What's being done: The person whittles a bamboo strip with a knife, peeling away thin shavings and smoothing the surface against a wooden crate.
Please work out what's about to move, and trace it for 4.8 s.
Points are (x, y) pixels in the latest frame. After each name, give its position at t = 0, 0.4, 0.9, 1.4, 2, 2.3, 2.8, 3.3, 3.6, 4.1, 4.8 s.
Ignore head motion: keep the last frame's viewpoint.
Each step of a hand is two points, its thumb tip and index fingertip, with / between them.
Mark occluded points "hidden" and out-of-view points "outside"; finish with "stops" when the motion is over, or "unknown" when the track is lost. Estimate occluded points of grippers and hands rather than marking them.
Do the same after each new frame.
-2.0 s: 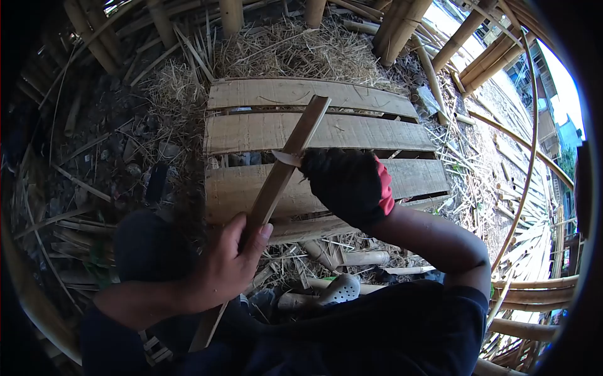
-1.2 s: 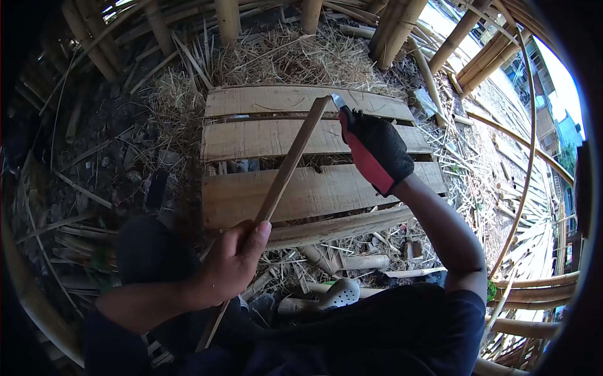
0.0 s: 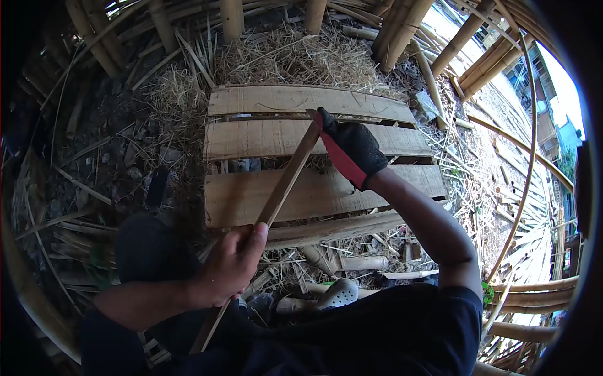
long flat bamboo strip: (266, 218) (269, 218) (268, 221) (266, 222) (267, 229) (265, 229) (260, 224) (262, 231) stops
small whittling knife: (319, 120) (289, 163) (280, 177) (301, 144) (292, 175) (291, 174) (283, 182) (298, 153) (300, 148) (262, 211) (301, 145)
right hand: (323, 132)/(321, 110) (297, 179)/(284, 151) (295, 192)/(281, 170) (305, 157)/(296, 130) (300, 187)/(289, 171) (302, 184)/(290, 162) (289, 195)/(277, 166) (306, 171)/(297, 143) (306, 165)/(296, 144) (274, 222)/(263, 197) (308, 159)/(296, 141)

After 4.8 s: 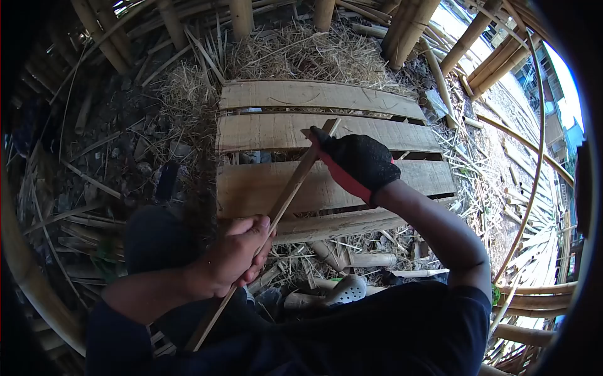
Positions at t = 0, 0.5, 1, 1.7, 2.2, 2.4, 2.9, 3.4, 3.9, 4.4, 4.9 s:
long flat bamboo strip: (272, 222) (275, 223) (297, 218) (312, 208) (308, 215) (303, 211) (300, 202) (299, 205) (291, 213) (291, 215) (296, 214)
small whittling knife: (314, 137) (294, 164) (316, 157) (375, 99) (362, 123) (364, 125) (357, 124) (348, 137) (340, 141) (329, 156) (321, 175)
left hand: (264, 218)/(272, 238) (266, 222)/(275, 239) (280, 222)/(287, 254) (293, 240)/(290, 261) (289, 231)/(288, 253) (287, 225)/(287, 250) (285, 218)/(280, 246) (288, 217)/(281, 247) (281, 219)/(278, 248) (279, 218)/(279, 248) (286, 216)/(284, 246)
right hand: (320, 151)/(308, 133) (306, 179)/(289, 155) (317, 159)/(325, 146) (376, 111)/(369, 101) (370, 133)/(366, 135) (372, 137)/(369, 137) (365, 136)/(360, 133) (354, 149)/(353, 152) (346, 153)/(344, 156) (341, 166)/(336, 166) (327, 178)/(327, 184)

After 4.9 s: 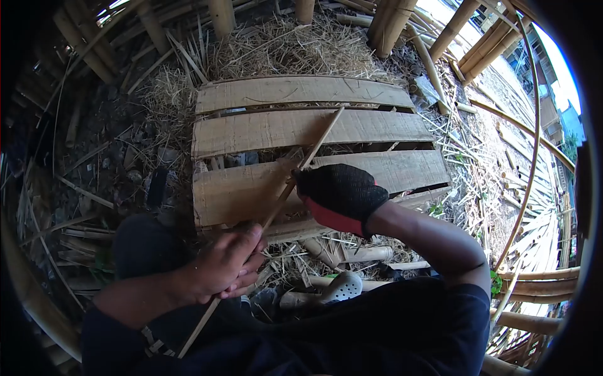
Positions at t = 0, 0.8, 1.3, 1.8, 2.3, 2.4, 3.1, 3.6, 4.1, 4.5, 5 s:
long flat bamboo strip: (269, 220) (265, 226) (266, 228) (271, 226) (290, 205) (289, 201) (301, 192) (299, 202) (286, 196) stops
small whittling knife: (297, 176) (291, 180) (306, 134) (294, 170) (340, 88) (323, 112) (370, 65) (350, 111) (348, 110) (350, 111) (336, 126)
left hand: (258, 223)/(259, 253) (257, 226)/(259, 255) (257, 229)/(258, 256) (257, 230)/(260, 258) (260, 234)/(271, 272) (259, 230)/(270, 268) (259, 233)/(273, 257) (268, 232)/(268, 258) (257, 226)/(256, 252) stops
right hand: (302, 179)/(305, 184) (293, 191)/(298, 189) (310, 158)/(305, 155) (292, 175)/(291, 162) (334, 105)/(329, 83) (314, 138)/(313, 122) (371, 87)/(362, 73) (355, 115)/(352, 116) (360, 119)/(356, 117) (359, 124)/(361, 133) (344, 131)/(349, 143)

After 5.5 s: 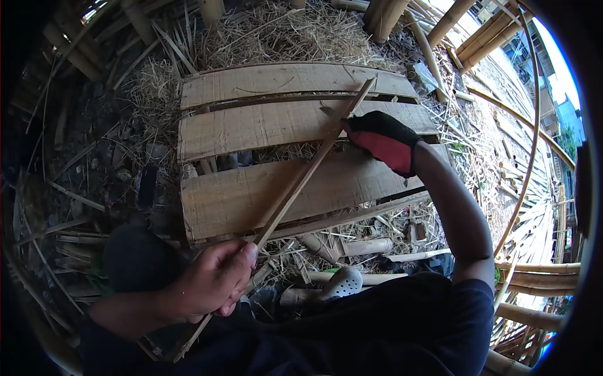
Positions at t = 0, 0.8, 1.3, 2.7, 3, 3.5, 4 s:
long flat bamboo strip: (285, 206) (285, 216) (290, 219) (289, 225) (287, 229) (288, 230) (291, 223)
small whittling knife: (338, 118) (357, 112) (339, 134) (329, 135) (329, 139) (332, 135) (337, 122)
left hand: (254, 249)/(253, 271) (252, 249)/(253, 274) (258, 252)/(259, 274) (256, 258)/(254, 279) (255, 262)/(254, 284) (255, 262)/(254, 289) (254, 254)/(257, 287)
right hand: (347, 125)/(356, 136) (356, 115)/(363, 138) (355, 155)/(355, 155) (328, 139)/(340, 158) (335, 147)/(337, 150) (338, 134)/(357, 173) (347, 124)/(355, 160)

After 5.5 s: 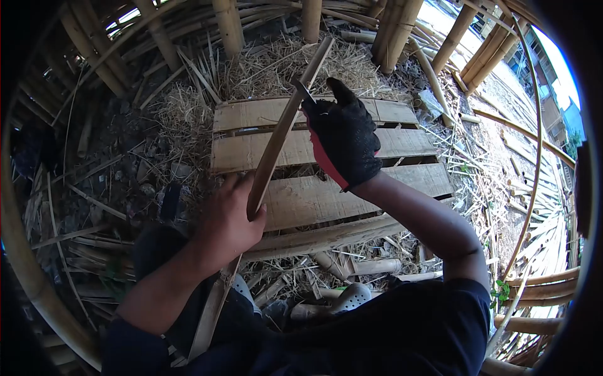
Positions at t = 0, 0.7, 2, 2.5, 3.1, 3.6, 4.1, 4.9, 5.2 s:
long flat bamboo strip: (258, 191) (267, 187) (267, 187) (267, 187) (266, 195) (258, 195) (281, 188) (312, 212) (308, 206)
small whittling knife: (307, 98) (269, 99) (297, 66) (282, 89) (314, 96) (337, 115) (353, 106) (358, 132) (352, 139)
left hand: (261, 206)/(256, 178) (309, 208)/(297, 190) (314, 221)/(305, 191) (308, 227)/(308, 204) (272, 210)/(252, 193) (255, 202)/(247, 197) (278, 219)/(280, 215) (291, 229)/(289, 256) (284, 220)/(286, 251)
right hand: (308, 116)/(313, 109) (274, 111)/(278, 109) (308, 72)/(264, 79) (271, 127)/(258, 87) (311, 107)/(298, 117) (337, 122)/(324, 133) (353, 117)/(344, 127) (360, 141)/(361, 153) (358, 149)/(355, 158)

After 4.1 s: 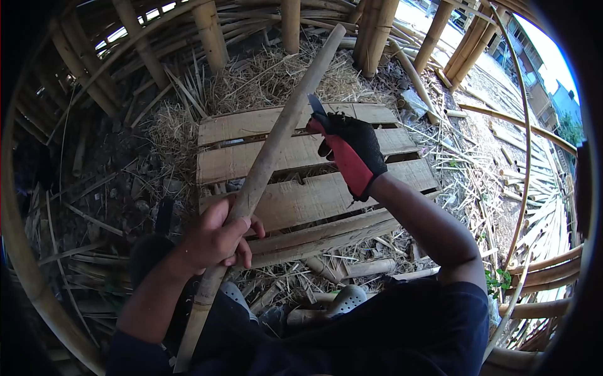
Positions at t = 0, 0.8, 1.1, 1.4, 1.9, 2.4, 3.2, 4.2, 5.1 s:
long flat bamboo strip: (252, 190) (284, 211) (280, 206) (278, 203) (274, 204) (273, 210) (272, 216) (272, 221) (269, 228)
small whittling knife: (319, 110) (332, 135) (326, 142) (318, 155) (309, 157) (312, 162) (296, 190) (307, 181) (281, 196)
left hand: (253, 220)/(257, 216) (268, 229)/(270, 256) (261, 222)/(266, 251) (258, 220)/(262, 249) (257, 221)/(261, 250) (260, 222)/(262, 251) (262, 227)/(264, 255) (264, 228)/(267, 255) (257, 246)/(259, 267)
right hand: (319, 120)/(314, 130) (334, 144)/(337, 155) (332, 152)/(332, 161) (325, 157)/(327, 168) (316, 155)/(324, 168) (316, 167)/(318, 171) (302, 187)/(310, 189) (296, 201)/(310, 196) (290, 215)/(274, 197)

